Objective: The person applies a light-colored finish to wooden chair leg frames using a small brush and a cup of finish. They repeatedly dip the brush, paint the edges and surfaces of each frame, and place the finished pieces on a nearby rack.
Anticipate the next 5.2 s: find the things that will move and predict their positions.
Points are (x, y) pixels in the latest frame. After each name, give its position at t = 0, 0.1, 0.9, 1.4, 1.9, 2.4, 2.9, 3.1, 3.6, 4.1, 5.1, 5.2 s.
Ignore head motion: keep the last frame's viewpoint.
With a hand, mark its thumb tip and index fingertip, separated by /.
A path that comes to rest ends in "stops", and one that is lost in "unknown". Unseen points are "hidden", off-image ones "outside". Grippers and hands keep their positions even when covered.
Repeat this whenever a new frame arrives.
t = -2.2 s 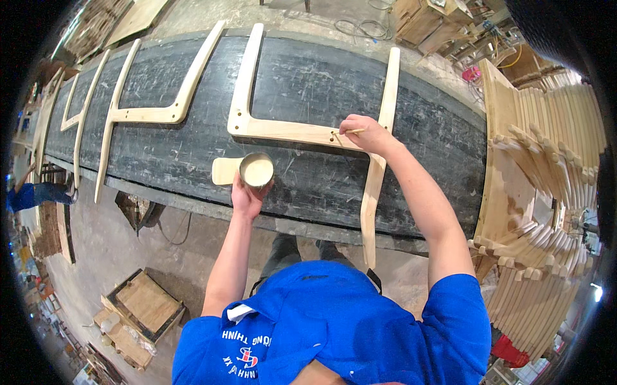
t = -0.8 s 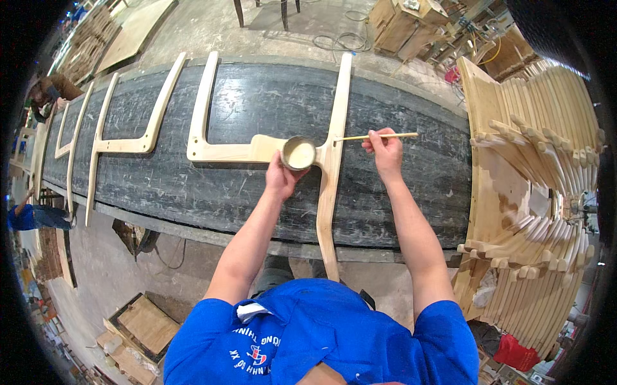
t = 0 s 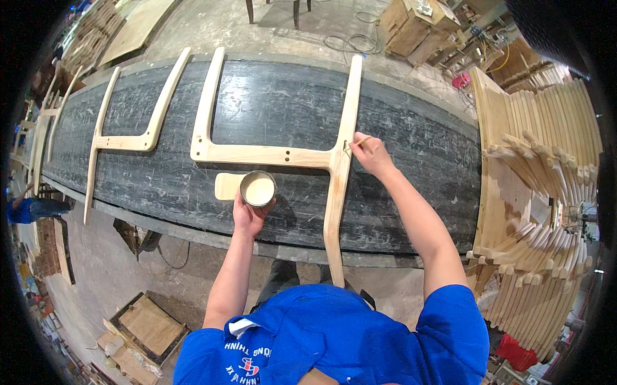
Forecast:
metal cup with a wooden paddle handle: (257, 189) (257, 190) (268, 201) (357, 209) (363, 214) (303, 215) (285, 248) (317, 234) (361, 211) (271, 248) (251, 270) (249, 273)
thin wooden brush stick: (360, 141) (364, 137) (525, 133) hidden hidden hidden (478, 190) (470, 190) (450, 189) (463, 196) (486, 208) (493, 202)
h-shaped wooden chair frame: hidden hidden hidden (582, 290) (580, 287) (575, 229) (449, 191) (439, 203) (439, 203) (422, 194) (467, 183) (472, 179)
left hand: (239, 187)/(256, 178) (239, 188)/(255, 178) (256, 201)/(270, 191) (350, 210)/(360, 199) (349, 217)/(361, 203) (287, 221)/(302, 208) (272, 251)/(283, 239) (302, 236)/(315, 224) (345, 214)/(356, 201) (256, 257)/(266, 236) (241, 280)/(248, 263) (239, 282)/(246, 264)
right hand: (351, 142)/(358, 144) (357, 139)/(363, 140) (520, 147)/(517, 143) unknown

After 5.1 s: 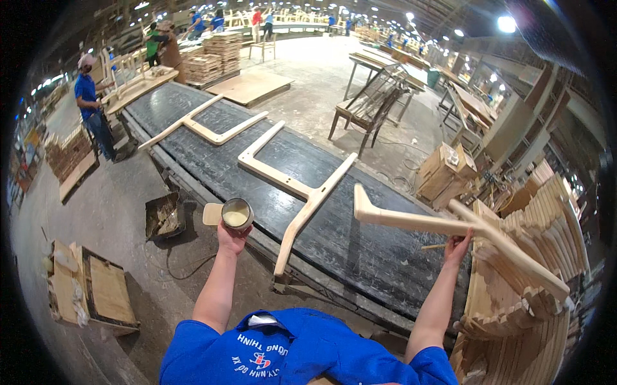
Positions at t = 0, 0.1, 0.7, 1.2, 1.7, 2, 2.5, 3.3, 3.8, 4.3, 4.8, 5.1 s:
metal cup with a wooden paddle handle: (236, 214) (235, 210) (219, 220) (297, 237) (360, 239) (366, 237) (356, 222) (323, 248) (324, 261) (341, 244) (364, 247) (372, 249)
thin wooden brush stick: (443, 245) (448, 235) (418, 224) (389, 226) (411, 230) (397, 225) (383, 228) (372, 212) (368, 217) (386, 218) (400, 245) (403, 253)
h-shaped wooden chair frame: (424, 223) (427, 215) (425, 235) (388, 256) stops
left hand: (225, 214)/(239, 208) (224, 210)/(238, 204) (209, 223)/(220, 214) (292, 231)/(303, 226) (348, 233)/(356, 233) (353, 227)/(361, 230) (343, 215)/(353, 217) (311, 240)/(322, 240) (310, 253)/(321, 252) (326, 238)/(335, 238) (351, 240)/(360, 241) (360, 242)/(368, 243)
right hand: (475, 226)/(470, 223) (481, 214)/(476, 212) (404, 227)/(412, 216) (394, 231)/(396, 230) (411, 228)/(409, 229) (396, 222)/(394, 226) (389, 227)/(388, 229) (369, 212)/(373, 213) (364, 217)/(368, 218) (383, 220)/(383, 220) (405, 242)/(403, 244) (408, 251)/(407, 252)

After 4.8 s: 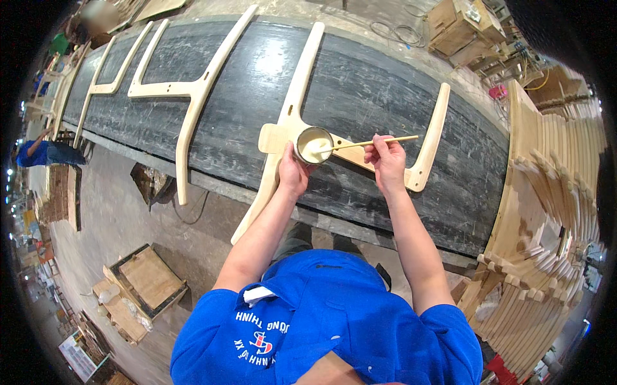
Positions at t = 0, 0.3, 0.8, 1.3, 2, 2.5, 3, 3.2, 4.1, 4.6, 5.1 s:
metal cup with a wooden paddle handle: (314, 145) (329, 146) (304, 145) (285, 157) (292, 160) (296, 166) (296, 172) (299, 174) (310, 168) (377, 161) (402, 167)
thin wooden brush stick: (368, 143) (377, 153) (379, 136) (352, 139) (354, 137) (379, 136) (370, 146) (370, 147) (378, 142) (421, 159) (437, 175)
left hand: (289, 142)/(306, 136) (304, 141)/(322, 136) (282, 145)/(300, 137) (264, 159)/(280, 148) (271, 163)/(287, 153) (275, 168)/(290, 158) (276, 173)/(291, 162) (279, 174)/(294, 164) (290, 171)/(303, 160) (355, 154)/(369, 149) (382, 161)/(396, 156)
right hand: (376, 138)/(375, 140) (387, 149)/(385, 150) (377, 133)/(380, 138) (347, 139)/(354, 140) (349, 138)/(351, 138) (378, 134)/(376, 135) (374, 142)/(374, 144) (374, 143)/(373, 145) (379, 138)/(378, 142) (429, 153)/(425, 158) (445, 172)/(443, 175)

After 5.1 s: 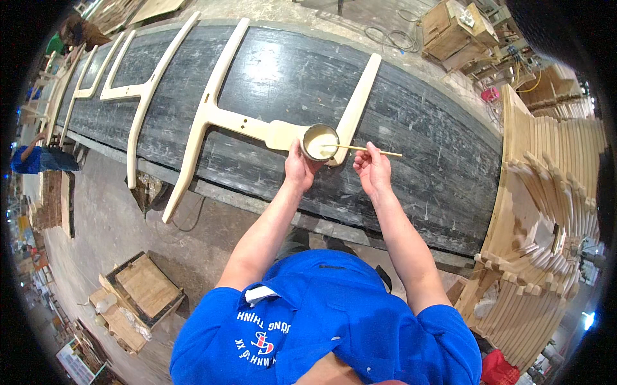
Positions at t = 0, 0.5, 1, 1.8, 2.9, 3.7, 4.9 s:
metal cup with a wooden paddle handle: (320, 143) (274, 163) (272, 172) (277, 174) (374, 195) (369, 230) (422, 228)
thin wooden brush stick: (362, 148) (362, 149) (354, 145) (363, 147) hidden (529, 334) (489, 245)
h-shaped wooden chair frame: hidden hidden hidden hidden hidden (569, 276) (449, 193)
left hand: (294, 138)/(314, 132) (255, 164)/(269, 154) (254, 174)/(268, 164) (259, 174)/(273, 164) (365, 194)/(376, 182) (357, 232)/(372, 220) (410, 228)/(417, 220)
right hand: (371, 143)/(369, 147) (356, 148)/(361, 151) (348, 145)/(356, 146) (365, 148)/(361, 149) unknown

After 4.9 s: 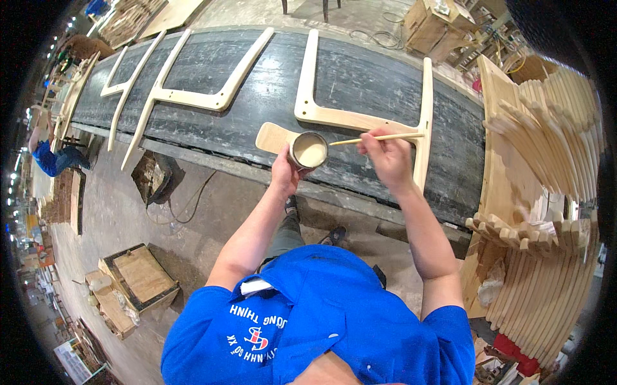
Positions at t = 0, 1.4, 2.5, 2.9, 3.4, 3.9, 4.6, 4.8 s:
metal cup with a wooden paddle handle: (308, 150) (266, 144) (262, 147) (270, 147) (284, 140) (342, 128) (350, 137) (336, 147)
thin wooden brush stick: (376, 139) (327, 97) (314, 92) (315, 95) (317, 108) (387, 116) (420, 121) (412, 119)
left hand: (285, 144)/(302, 141) (247, 145)/(262, 138) (243, 147)/(257, 140) (250, 147)/(264, 140) (263, 139)/(276, 134) (321, 124)/(335, 121) (334, 136)/(346, 131) (321, 147)/(333, 140)
right hand: (367, 138)/(366, 141) (319, 95)/(324, 98) (309, 94)/(313, 92) (308, 97)/(314, 97) (310, 105)/(312, 103) (388, 112)/(386, 115) (416, 117)/(417, 120) (406, 117)/(408, 120)

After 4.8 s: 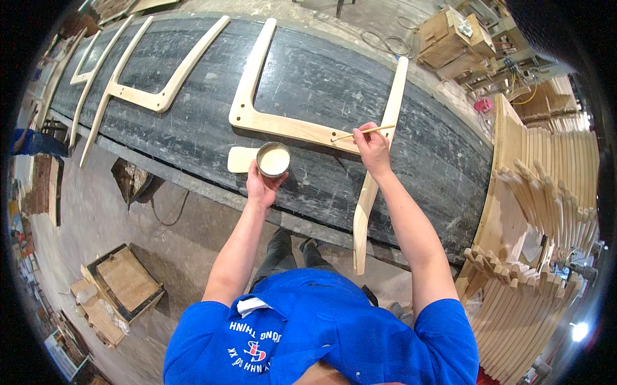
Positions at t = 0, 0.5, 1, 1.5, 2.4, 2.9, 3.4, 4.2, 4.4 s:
metal cup with a wooden paddle handle: (273, 160) (269, 168) (276, 171) (348, 168) (352, 158) (314, 170) (320, 171) (396, 206) (437, 224)
thin wooden brush stick: (363, 132) (357, 122) (354, 136) (395, 162) (431, 142) (395, 136) (398, 126) (565, 257) hidden
left hand: (254, 160)/(270, 151) (251, 166)/(267, 158) (256, 169)/(272, 161) (325, 159)/(339, 155) (334, 155)/(349, 150) (297, 168)/(312, 160) (301, 169)/(316, 162) (398, 197)/(401, 191) (439, 216)/(443, 213)
right hand: (355, 130)/(359, 133) (349, 122)/(354, 124) (350, 136)/(347, 135) (391, 159)/(386, 163) (429, 136)/(428, 141) (391, 136)/(396, 137) (393, 127)/(397, 128) (564, 261)/(564, 257) (564, 306)/(567, 311)

